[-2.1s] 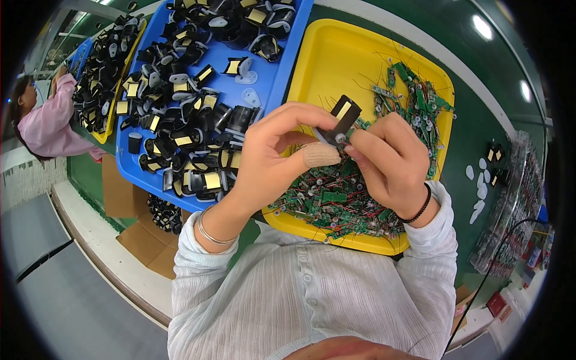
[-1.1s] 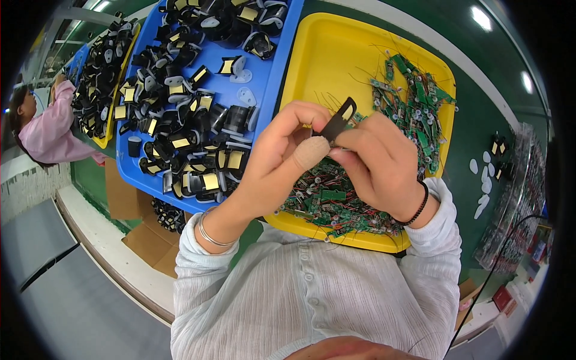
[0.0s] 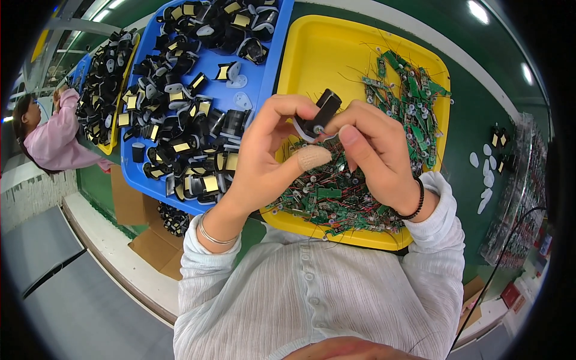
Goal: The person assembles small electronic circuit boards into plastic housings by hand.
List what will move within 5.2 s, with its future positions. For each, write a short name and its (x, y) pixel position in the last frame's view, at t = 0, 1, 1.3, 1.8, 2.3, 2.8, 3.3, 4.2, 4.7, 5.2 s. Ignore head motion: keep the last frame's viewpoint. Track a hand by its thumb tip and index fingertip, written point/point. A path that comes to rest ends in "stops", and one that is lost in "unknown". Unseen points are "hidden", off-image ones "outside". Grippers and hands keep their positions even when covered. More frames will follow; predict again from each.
black plastic housing with grey cap: (318, 116) (308, 130) (314, 133) (313, 138) (312, 134) (312, 122) (306, 130) outside outside hidden
green circuit board with wires: (331, 138) (335, 127) (336, 130) (338, 136) (327, 136) (321, 131) (318, 140) hidden hidden hidden
black plastic housing with grey cap: (228, 72) (228, 72) (228, 72) (228, 72) (228, 72) (228, 72) (228, 72) (250, 81) (266, 88) (314, 104)
left hand: (323, 152)/(312, 110) (308, 130)/(309, 109) (305, 130)/(317, 112) (309, 132)/(321, 116) (311, 140)/(313, 114) (311, 135)/(319, 86) (313, 149)/(317, 106) (247, 79)/(237, 70) (283, 98)/(263, 76) (316, 130)/(311, 99)
right hand: (339, 132)/(334, 134) (341, 129)/(331, 115) (347, 132)/(339, 116) (345, 134)/(339, 121) (332, 138)/(329, 132) (329, 141)/(334, 136) (327, 154)/(333, 146) outside (337, 128)/(343, 118) (358, 105)/(350, 85)

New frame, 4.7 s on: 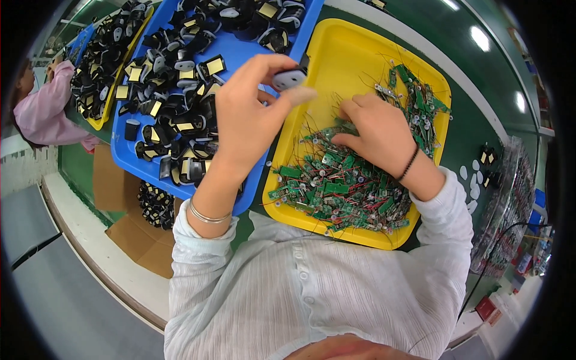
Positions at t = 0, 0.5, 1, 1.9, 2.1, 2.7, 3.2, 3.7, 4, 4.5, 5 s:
black plastic housing with grey cap: (292, 76) (338, 99) (337, 91) (334, 90) (335, 89) (332, 93) (338, 98) (341, 115) (342, 120) (348, 120) (347, 119)
green circuit board with wires: hidden (356, 109) (346, 110) (349, 119) (348, 120) (333, 126) (347, 122) (358, 125) (362, 129) (363, 125) (356, 124)
left hand: (306, 89)/(290, 65) (335, 124)/(331, 95) (332, 123)/(326, 94) (330, 121)/(325, 94) (330, 117)/(325, 94) (310, 115)/(312, 97) (333, 125)/(322, 85) (324, 117)/(331, 92) (323, 116)/(333, 95) (331, 124)/(335, 96) (337, 129)/(337, 98)
right hand: (345, 127)/(352, 118) (380, 106)/(374, 87) (359, 121)/(359, 105) (364, 126)/(360, 114) (362, 129)/(360, 115) (385, 111)/(402, 81) (351, 130)/(342, 122) (368, 126)/(366, 116) (374, 123)/(367, 119) (375, 118)/(366, 117) (368, 122)/(363, 118)

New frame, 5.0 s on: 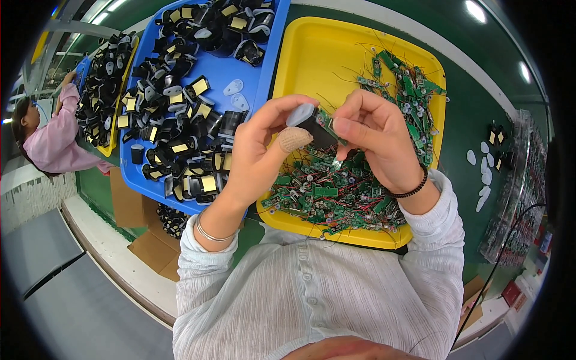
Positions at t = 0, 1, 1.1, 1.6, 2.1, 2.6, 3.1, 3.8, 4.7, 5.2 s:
black plastic housing with grey cap: (311, 126) (301, 115) (300, 117) outside outside hidden hidden hidden hidden hidden
green circuit board with wires: (330, 127) (316, 129) (322, 129) hidden hidden hidden hidden hidden hidden hidden
black plastic housing with grey cap: (199, 86) (199, 86) (199, 86) (199, 86) (229, 68) (267, 86) (322, 117) (323, 107) (312, 112) (318, 109)
green circuit board with wires: hidden hidden hidden hidden hidden (347, 126) (332, 135) hidden (317, 141) (326, 137)
left hand: (312, 135)/(310, 101) (310, 131)/(310, 89) (311, 133)/(306, 87) (215, 89)/(197, 86) (238, 90)/(222, 78) (281, 109)/(261, 88) (322, 145)/(319, 111) (323, 147)/(314, 118) (293, 136)/(298, 116) (298, 137)/(307, 114)
right hand: (342, 122)/(338, 119) (325, 136)/(326, 123) (329, 136)/(329, 122) outside (364, 102)/(359, 91) (348, 135)/(350, 120) (336, 131)/(334, 121) (336, 132)/(342, 125) (317, 154)/(324, 126) (328, 142)/(329, 126)

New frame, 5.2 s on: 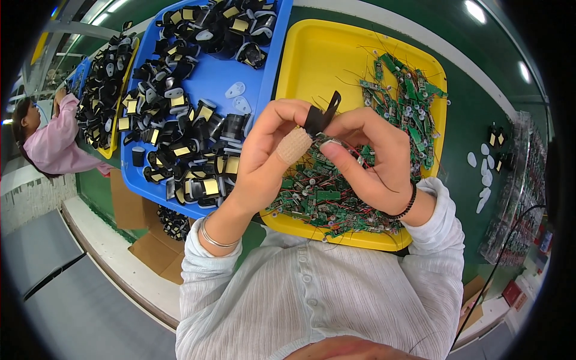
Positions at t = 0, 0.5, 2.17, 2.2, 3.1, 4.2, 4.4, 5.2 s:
black plastic housing with grey cap: (321, 114) (312, 111) (311, 135) (311, 135) (307, 135) (305, 120) (325, 124) outside
left hand: (301, 142)/(310, 119) (319, 148)/(308, 113) (307, 137)/(308, 112) (308, 137)/(307, 112) (310, 145)/(309, 107) (317, 143)/(314, 95) (324, 150)/(320, 95) (230, 91)/(213, 88)
right hand: (331, 146)/(332, 130) (332, 144)/(333, 129) (341, 144)/(336, 126) (340, 144)/(336, 126) (330, 151)/(328, 151) (331, 148)/(332, 138) (338, 150)/(338, 140) (393, 3)/outside

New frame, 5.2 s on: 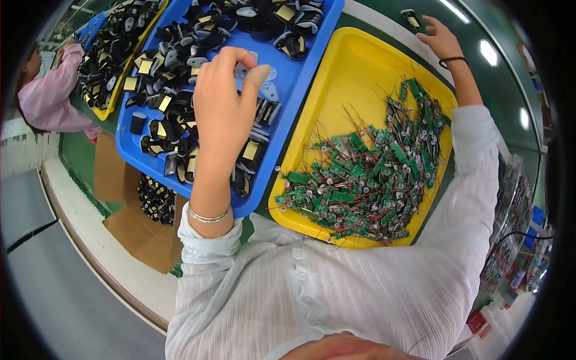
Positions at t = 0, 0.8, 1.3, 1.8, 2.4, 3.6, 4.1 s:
black plastic housing with grey cap: (243, 65) (295, 79) (349, 121) (349, 113) (350, 115) (340, 114) (326, 116)
green circuit board with wires: hidden hidden (370, 142) (370, 144) (357, 144) (361, 143) (357, 136)
left hand: (260, 77)/(242, 70) (304, 110)/(289, 77) (346, 150)/(348, 119) (339, 141)/(342, 111) (344, 147)/(347, 116) (339, 143)/(337, 116) (326, 133)/(329, 99)
right hand: (415, 29)/(415, 16) (342, 155)/(344, 146) (366, 140)/(365, 130) (366, 141)/(366, 138) (366, 141)/(362, 145) (379, 134)/(363, 135) (354, 144)/(362, 119)

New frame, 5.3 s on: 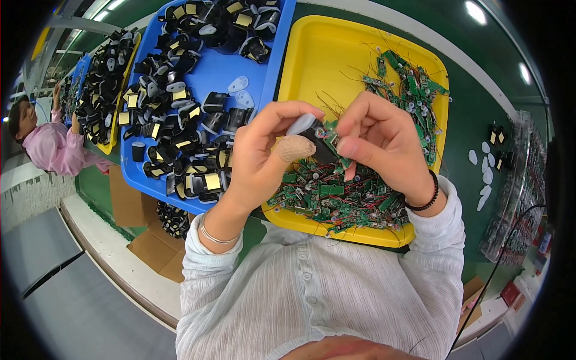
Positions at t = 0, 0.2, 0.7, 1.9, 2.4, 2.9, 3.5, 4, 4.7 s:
black plastic housing with grey cap: (313, 138) (314, 141) (319, 115) (307, 117) outside outside hidden hidden hidden
green circuit board with wires: (331, 140) (331, 146) (321, 129) (326, 132) hidden hidden hidden hidden hidden
black plastic housing with grey cap: (215, 102) (215, 102) (215, 102) (215, 102) (217, 94) (220, 86) (278, 106) (319, 118) (316, 109)
green circuit board with wires: hidden hidden hidden hidden hidden hidden (341, 140) (339, 106) (336, 132)
left hand: (310, 141)/(313, 113) (311, 143)/(314, 115) (315, 125)/(321, 88) (317, 131)/(313, 90) (218, 96)/(194, 89) (234, 88)/(213, 83) (293, 115)/(282, 104) (314, 131)/(324, 109) (324, 140)/(311, 110)
right hand: (340, 143)/(341, 133) (339, 148)/(342, 140) (329, 142)/(341, 133) (331, 141)/(332, 129) (376, 5)/(379, 1) (363, 49)/(362, 36) (342, 130)/(351, 124) (356, 115)/(342, 99) (336, 147)/(354, 142)

